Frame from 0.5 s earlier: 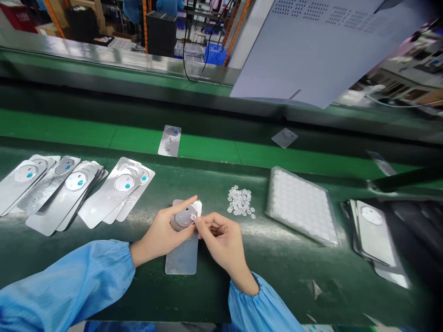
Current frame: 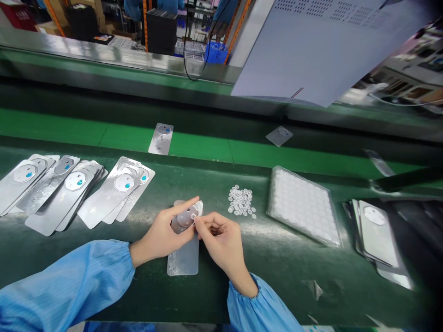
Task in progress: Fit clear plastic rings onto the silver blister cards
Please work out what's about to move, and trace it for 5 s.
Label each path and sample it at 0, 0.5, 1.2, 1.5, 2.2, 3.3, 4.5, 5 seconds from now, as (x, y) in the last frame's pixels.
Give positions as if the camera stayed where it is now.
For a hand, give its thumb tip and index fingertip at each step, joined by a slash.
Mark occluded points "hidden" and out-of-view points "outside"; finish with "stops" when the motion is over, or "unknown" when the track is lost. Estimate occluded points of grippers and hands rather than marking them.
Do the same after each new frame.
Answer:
silver blister card: (184, 238) (188, 239) (191, 123) stops
silver blister card: (161, 138) (161, 138) hidden hidden (182, 249) (184, 252) (197, 250) (188, 249)
right hand: (194, 218)/(195, 228) (195, 217)/(207, 227) (214, 207)/(194, 215) (209, 208)/(192, 214) (185, 230)/(182, 236) (196, 221)/(188, 215) outside (239, 260)/(234, 244)

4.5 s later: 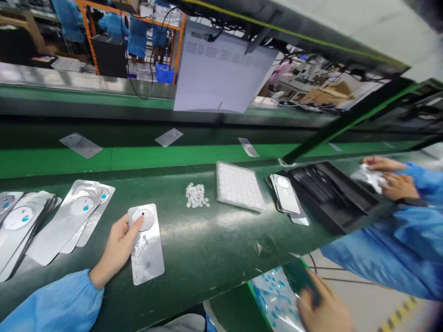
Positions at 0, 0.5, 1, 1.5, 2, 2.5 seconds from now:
left hand: (147, 217)/(148, 218) (144, 217)/(145, 208) (148, 226)/(132, 198) (162, 241)/(164, 230) (160, 239)/(163, 234) (160, 241)/(149, 204)
right hand: (298, 278)/(294, 272) (199, 247)/(195, 235) (190, 274)/(183, 281) (162, 232)/(174, 227) (158, 238)/(160, 243) (155, 231)/(156, 237)

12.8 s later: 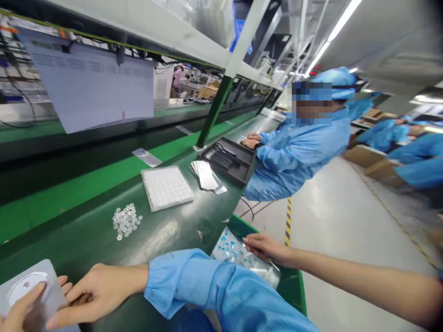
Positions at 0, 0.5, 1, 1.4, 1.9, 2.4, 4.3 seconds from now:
silver blister card: (40, 304) (51, 310) (61, 315) (101, 307) (106, 307) (107, 307) (48, 317)
right hand: outside/(90, 309) (63, 286)/(56, 297) (73, 271)/(69, 267) (76, 281)/(60, 284) (78, 282)/(67, 288) (79, 282)/(72, 288) (243, 233)/(238, 228)

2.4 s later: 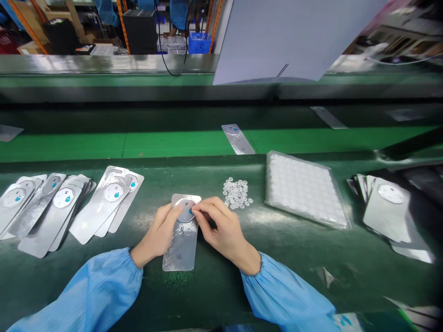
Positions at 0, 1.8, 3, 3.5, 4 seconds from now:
silver blister card: (182, 232) (161, 212) (360, 192) stops
silver blister card: (237, 139) (237, 139) (237, 139) (171, 134) (193, 228)
left hand: (182, 205)/(190, 217) (198, 207)/(189, 199) (192, 156)/(188, 138) (177, 129)/(168, 101) (201, 239)/(193, 181)
right hand: (196, 212)/(192, 212) outside (326, 195)/(320, 189) (215, 178)/(210, 165) unknown

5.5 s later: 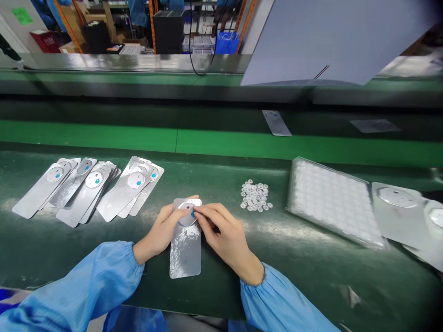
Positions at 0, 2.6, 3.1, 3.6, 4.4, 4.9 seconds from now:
silver blister card: (186, 238) (184, 229) (185, 230) (186, 230) (191, 245) (192, 247)
left hand: (189, 209)/(198, 199) (194, 202)/(192, 189) unknown
right hand: (200, 215)/(192, 211) (293, 235)/(282, 225) (248, 264)/(249, 245) (243, 327)/(227, 317) (206, 231)/(221, 227) (205, 228)/(206, 230)

